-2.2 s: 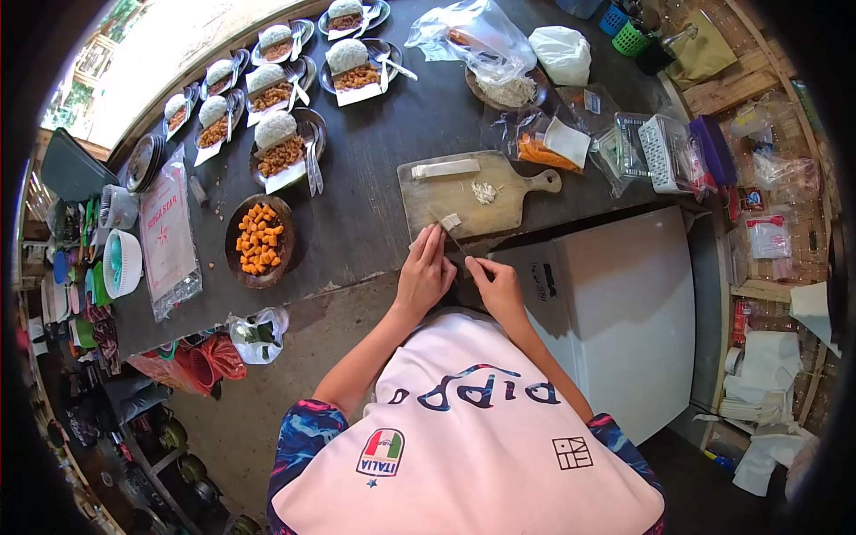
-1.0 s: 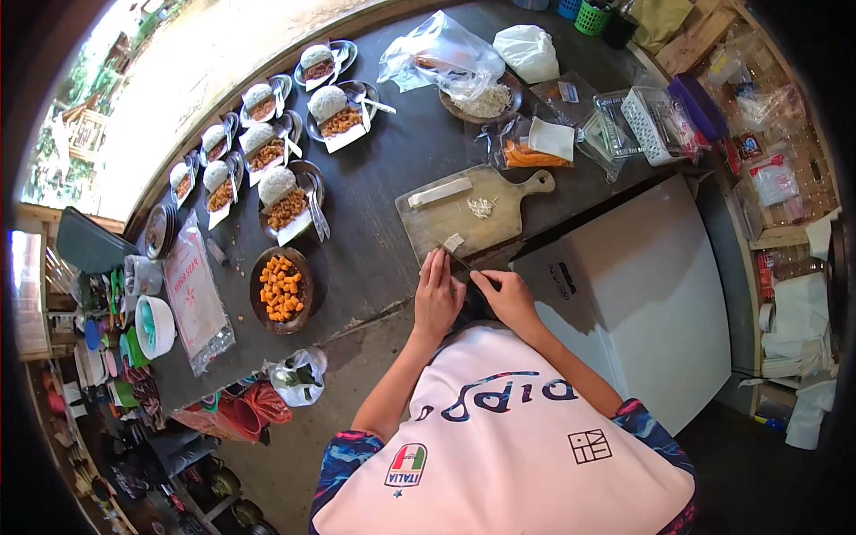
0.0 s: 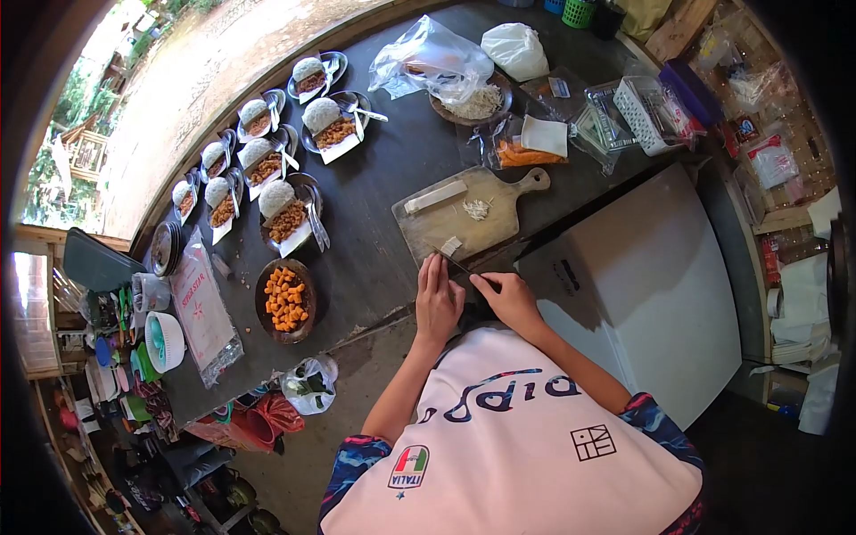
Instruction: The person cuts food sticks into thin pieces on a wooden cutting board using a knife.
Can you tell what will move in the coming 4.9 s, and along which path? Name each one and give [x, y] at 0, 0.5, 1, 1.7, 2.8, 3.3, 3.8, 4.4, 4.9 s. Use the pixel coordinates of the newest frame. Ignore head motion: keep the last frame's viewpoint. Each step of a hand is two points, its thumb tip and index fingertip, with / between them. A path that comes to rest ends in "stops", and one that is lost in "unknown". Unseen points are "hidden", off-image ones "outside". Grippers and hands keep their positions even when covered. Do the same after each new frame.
small kitchen knife: [460, 266] [456, 264] [456, 266] [455, 265] [458, 269] [454, 267] [460, 260] [495, 236] [484, 246]
short white food stick: hidden hidden hidden hidden hidden hidden hidden [432, 253] [451, 237]
bunch of thin white food slices: [451, 246] [451, 246] [451, 246] [451, 246] [451, 246] [451, 246] [452, 244] [477, 215] hidden
right hand: [471, 278]/[479, 278] [466, 274]/[473, 274] [468, 276]/[475, 278] [467, 277]/[474, 278] [467, 279]/[474, 278] [464, 278]/[472, 279] [473, 267]/[476, 280] [509, 254]/[507, 267] [500, 269]/[502, 269]

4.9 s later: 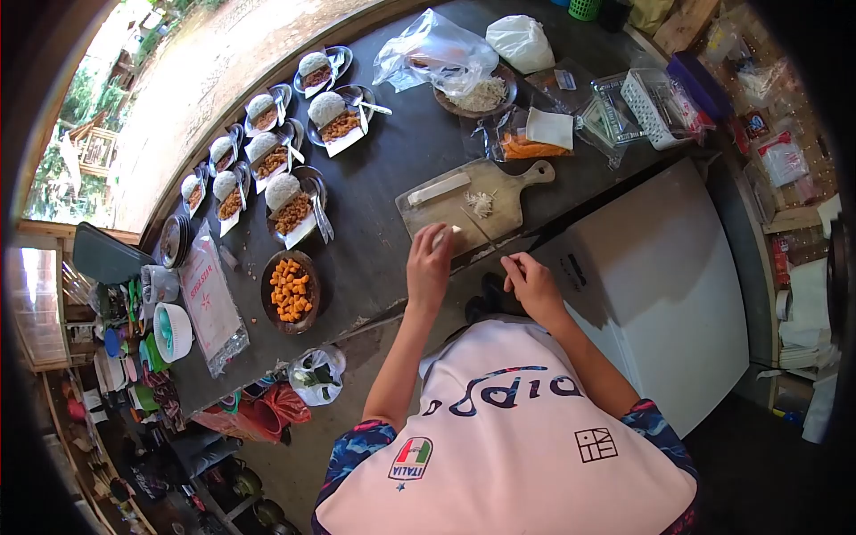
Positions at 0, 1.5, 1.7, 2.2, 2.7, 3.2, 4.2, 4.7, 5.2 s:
small kitchen knife: [487, 238] [470, 241] [469, 241] [476, 244] [458, 229] [469, 241] [468, 241] [457, 233] [464, 240]
left hand: [449, 241]/[449, 231] [461, 261]/[452, 232] stops
right hand: [502, 262]/[505, 263] [495, 278]/[478, 245] [494, 278]/[477, 246] [503, 284]/[485, 251] [484, 264]/[465, 234] [495, 276]/[478, 246] [493, 276]/[474, 244] [486, 269]/[466, 238] [491, 277]/[471, 245]

